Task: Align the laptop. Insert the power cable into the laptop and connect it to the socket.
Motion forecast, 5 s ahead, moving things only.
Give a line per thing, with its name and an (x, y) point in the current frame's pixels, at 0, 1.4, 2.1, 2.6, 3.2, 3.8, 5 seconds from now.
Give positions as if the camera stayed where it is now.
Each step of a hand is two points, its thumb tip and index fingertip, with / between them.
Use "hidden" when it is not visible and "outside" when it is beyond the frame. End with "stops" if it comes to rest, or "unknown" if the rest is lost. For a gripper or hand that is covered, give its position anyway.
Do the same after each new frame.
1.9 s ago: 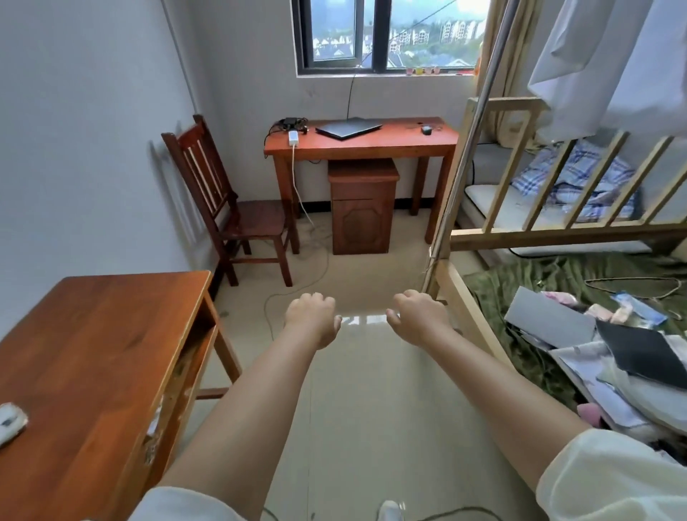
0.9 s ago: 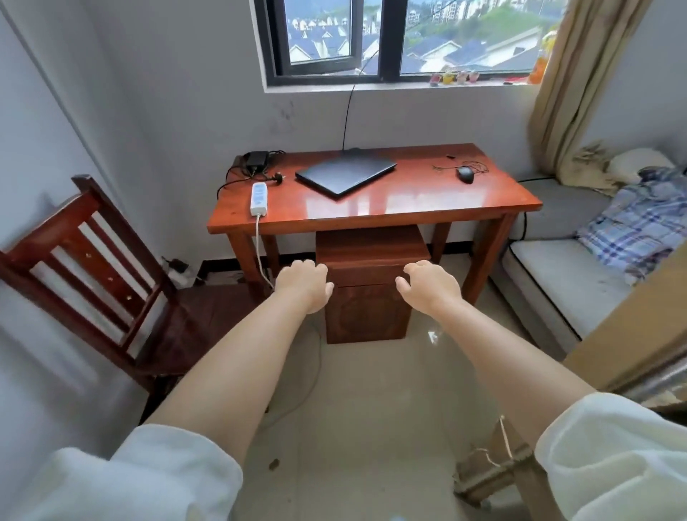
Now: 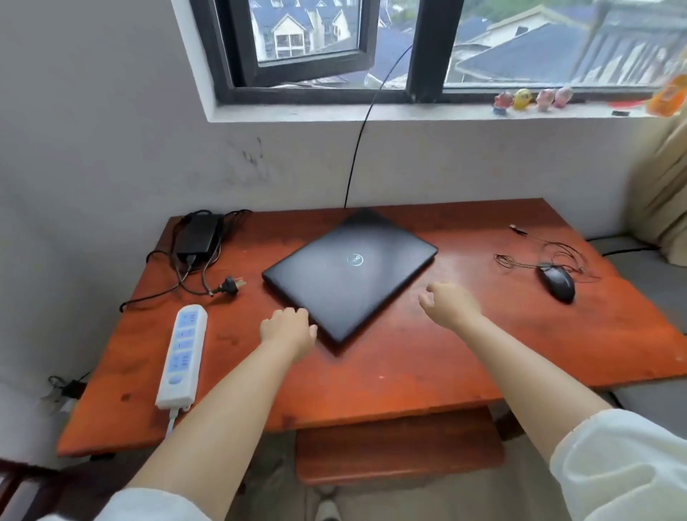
black Dell laptop: (352, 271) (374, 293) (395, 307) (396, 305) (401, 299) (403, 298) (397, 297)
charger cable with barrel connector: (206, 286) (206, 286) (206, 286) (206, 286) (206, 286) (206, 286) (222, 268)
left hand: (313, 322)/(298, 318) (326, 290)/(292, 294) (343, 298)/(306, 288) (359, 328)/(334, 310) (360, 319)/(319, 306) (361, 318)/(322, 308) (214, 269)/(223, 265)
right hand: (425, 292)/(430, 295) (441, 269)/(464, 286) (473, 309)/(495, 323) (460, 320)/(481, 311) (461, 307)/(484, 304) (453, 308)/(469, 295) (319, 281)/(330, 274)

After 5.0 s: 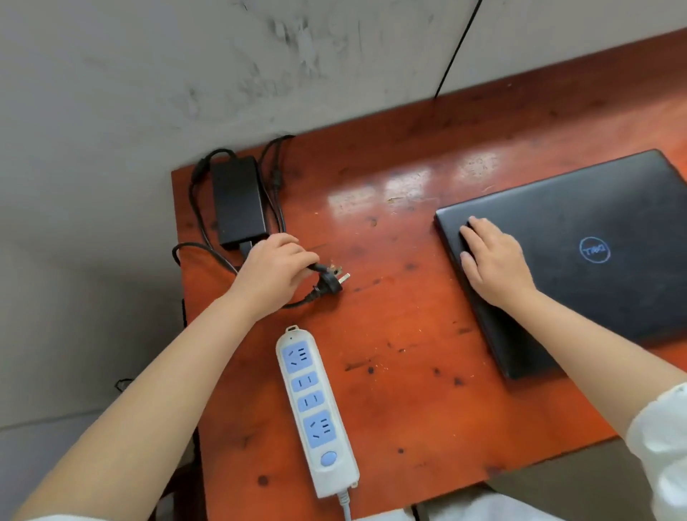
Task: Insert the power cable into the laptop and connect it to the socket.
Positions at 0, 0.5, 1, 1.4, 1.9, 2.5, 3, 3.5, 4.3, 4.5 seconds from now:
charger cable with barrel connector: (313, 266) (409, 213) (410, 241) (415, 286) (425, 245) (428, 234) (431, 234) (432, 232) (423, 234) (423, 234)
black power cord with three-pin plug: (328, 283) (328, 283) (328, 283) (328, 283) (328, 283) (328, 283) (328, 283) (328, 283) (315, 274) (312, 272)
left hand: (304, 271)/(313, 260) (400, 218)/(404, 231) (392, 247)/(412, 262) (402, 290)/(422, 310) (419, 251)/(420, 243) (415, 238)/(415, 231) (415, 242)/(416, 238) (415, 245)/(417, 238) (349, 266)/(343, 247) (295, 305)/(289, 294)
right hand: (466, 253)/(469, 232) (493, 239)/(495, 224) (488, 241)/(493, 227) (487, 250)/(493, 228) (469, 254)/(480, 226) (469, 254)/(480, 225) (468, 254)/(480, 225) (466, 256)/(479, 227) (474, 255)/(483, 231) (423, 281)/(417, 265)

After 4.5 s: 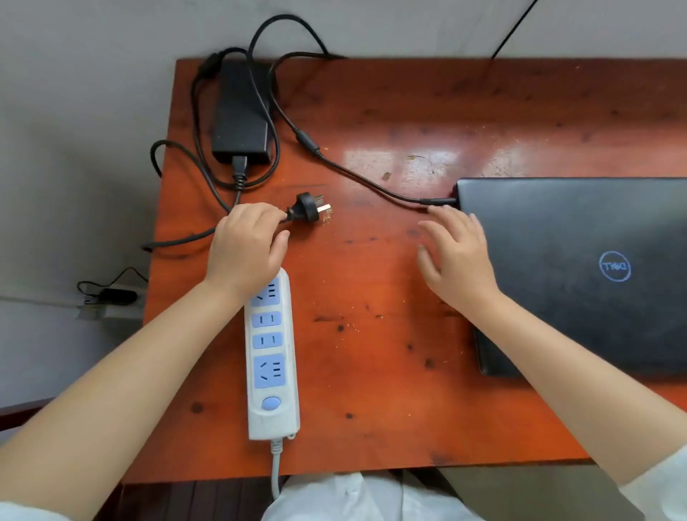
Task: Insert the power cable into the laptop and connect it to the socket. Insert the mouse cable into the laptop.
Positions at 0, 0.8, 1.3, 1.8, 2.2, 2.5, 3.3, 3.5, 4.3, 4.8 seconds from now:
black power cord with three-pin plug: (307, 208) (315, 255) (246, 263) (249, 284) (249, 286) (257, 287) (267, 291) (268, 290) (270, 293) (254, 282)
left hand: (279, 236)/(276, 223) (250, 249)/(247, 225) (217, 275)/(227, 249) (230, 272)/(216, 279) (234, 272)/(207, 288) (216, 282)/(221, 274) (246, 285)/(250, 281) (243, 286)/(248, 278) (249, 287)/(253, 275) (397, 270)/(386, 252)
right hand: (425, 249)/(423, 232) (311, 281)/(294, 246) (325, 291)/(324, 257) (324, 295)/(325, 261) (324, 294)/(324, 259) (323, 295)/(325, 261) (321, 289)/(327, 247) (320, 291)/(329, 248) (320, 292)/(329, 248) (465, 304)/(471, 262)

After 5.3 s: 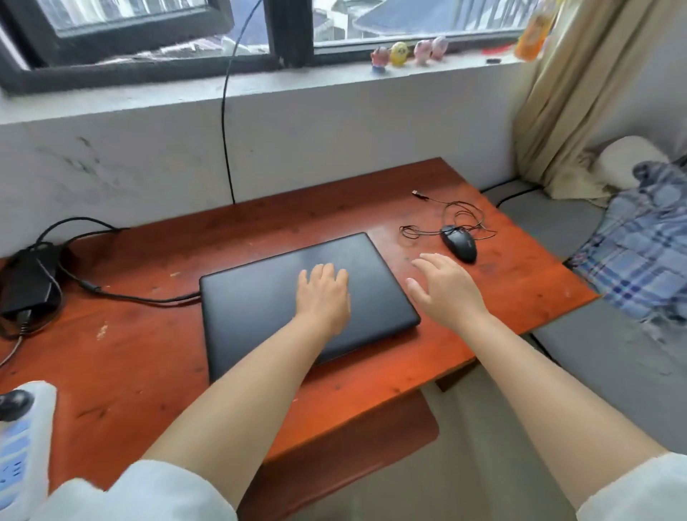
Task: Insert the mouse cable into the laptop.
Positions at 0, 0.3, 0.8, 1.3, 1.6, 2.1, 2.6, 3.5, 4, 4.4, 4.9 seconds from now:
mouse cable with USB plug: (421, 194) (421, 194) (421, 194) (416, 196) (399, 204) (382, 244) (380, 248) (383, 247) stops
left hand: (343, 291)/(338, 278) (389, 229)/(379, 217) (404, 199)/(393, 191) (403, 233)/(385, 226) (396, 244)/(380, 236) (358, 265)/(337, 257) stops
right hand: (410, 280)/(415, 264) (456, 215)/(458, 208) (450, 187)/(451, 187) (424, 197)/(419, 196) (407, 208)/(400, 207) (384, 242)/(379, 244) (383, 248)/(375, 248) (385, 251)/(380, 252) (386, 249)/(381, 247) (388, 251)/(384, 249) (386, 255)/(382, 251)

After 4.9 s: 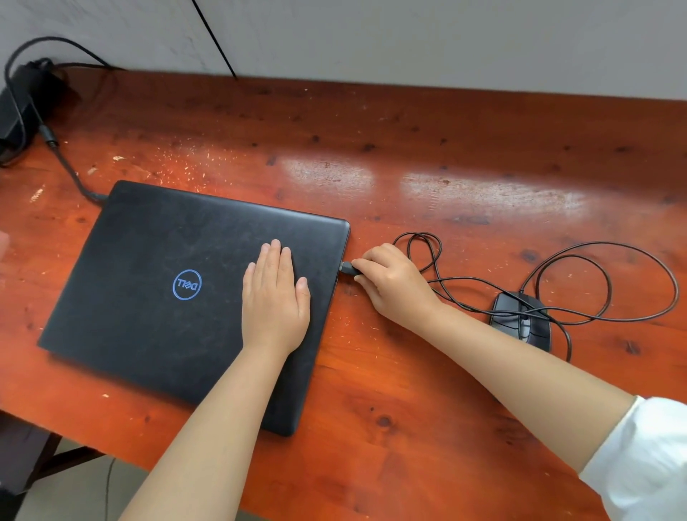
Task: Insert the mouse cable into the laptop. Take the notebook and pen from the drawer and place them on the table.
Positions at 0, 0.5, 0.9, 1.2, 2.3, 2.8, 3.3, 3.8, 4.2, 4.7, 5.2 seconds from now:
mouse cable with USB plug: (349, 269) (346, 266) (348, 266) (332, 304) (255, 489) stops
wooden cabinet drawer: hidden hidden hidden hidden (199, 453) (199, 453) (205, 450) (208, 448) (207, 454) (204, 489) (204, 485)
left hand: (296, 277)/(281, 247) (295, 277)/(279, 245) (296, 277)/(282, 245) (229, 306)/(226, 282) outside/(81, 491) (155, 430)/(129, 408) (166, 421)/(124, 397) (151, 420)/(125, 397) (144, 429)/(124, 406) (127, 464)/(115, 449) (137, 472)/(146, 461)
right hand: (364, 280)/(361, 270) (373, 273)/(366, 271) (363, 272)/(361, 266) (307, 289)/(319, 273) outside (265, 461)/(298, 474) (264, 456)/(281, 477) (253, 463)/(303, 475) (272, 493)/(303, 482) outside (240, 513)/(250, 508)

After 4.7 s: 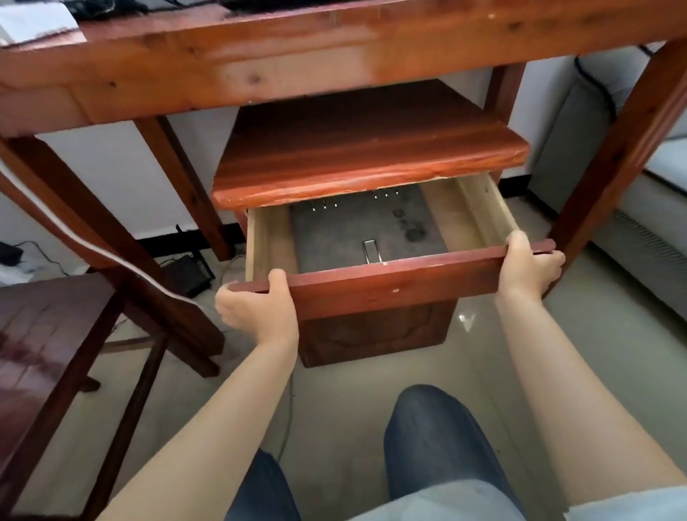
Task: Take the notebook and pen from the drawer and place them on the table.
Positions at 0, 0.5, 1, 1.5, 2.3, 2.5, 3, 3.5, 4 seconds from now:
gray notebook with clasp: (365, 231) (365, 231) (365, 231) (365, 231) (365, 238) (364, 233) (392, 252) (393, 167) (348, 138)
pen with black grip: hidden hidden hidden hidden (401, 225) (427, 212) (454, 181) (539, 61) (465, 210)
left hand: (270, 271)/(234, 282) (288, 280)/(290, 280) (338, 271)/(332, 281) (326, 278)/(327, 284) (343, 291)/(304, 227) (344, 287)/(315, 226) (376, 262)/(377, 244) (350, 205)/(370, 193) (311, 177)/(323, 162)
right hand: (515, 235)/(541, 248) (459, 251)/(467, 240) (413, 272)/(410, 279) (423, 272)/(422, 282) (417, 243)/(426, 246) (418, 227)/(433, 234) (465, 207)/(470, 228) (510, 134)/(516, 143) (462, 239)/(498, 270)

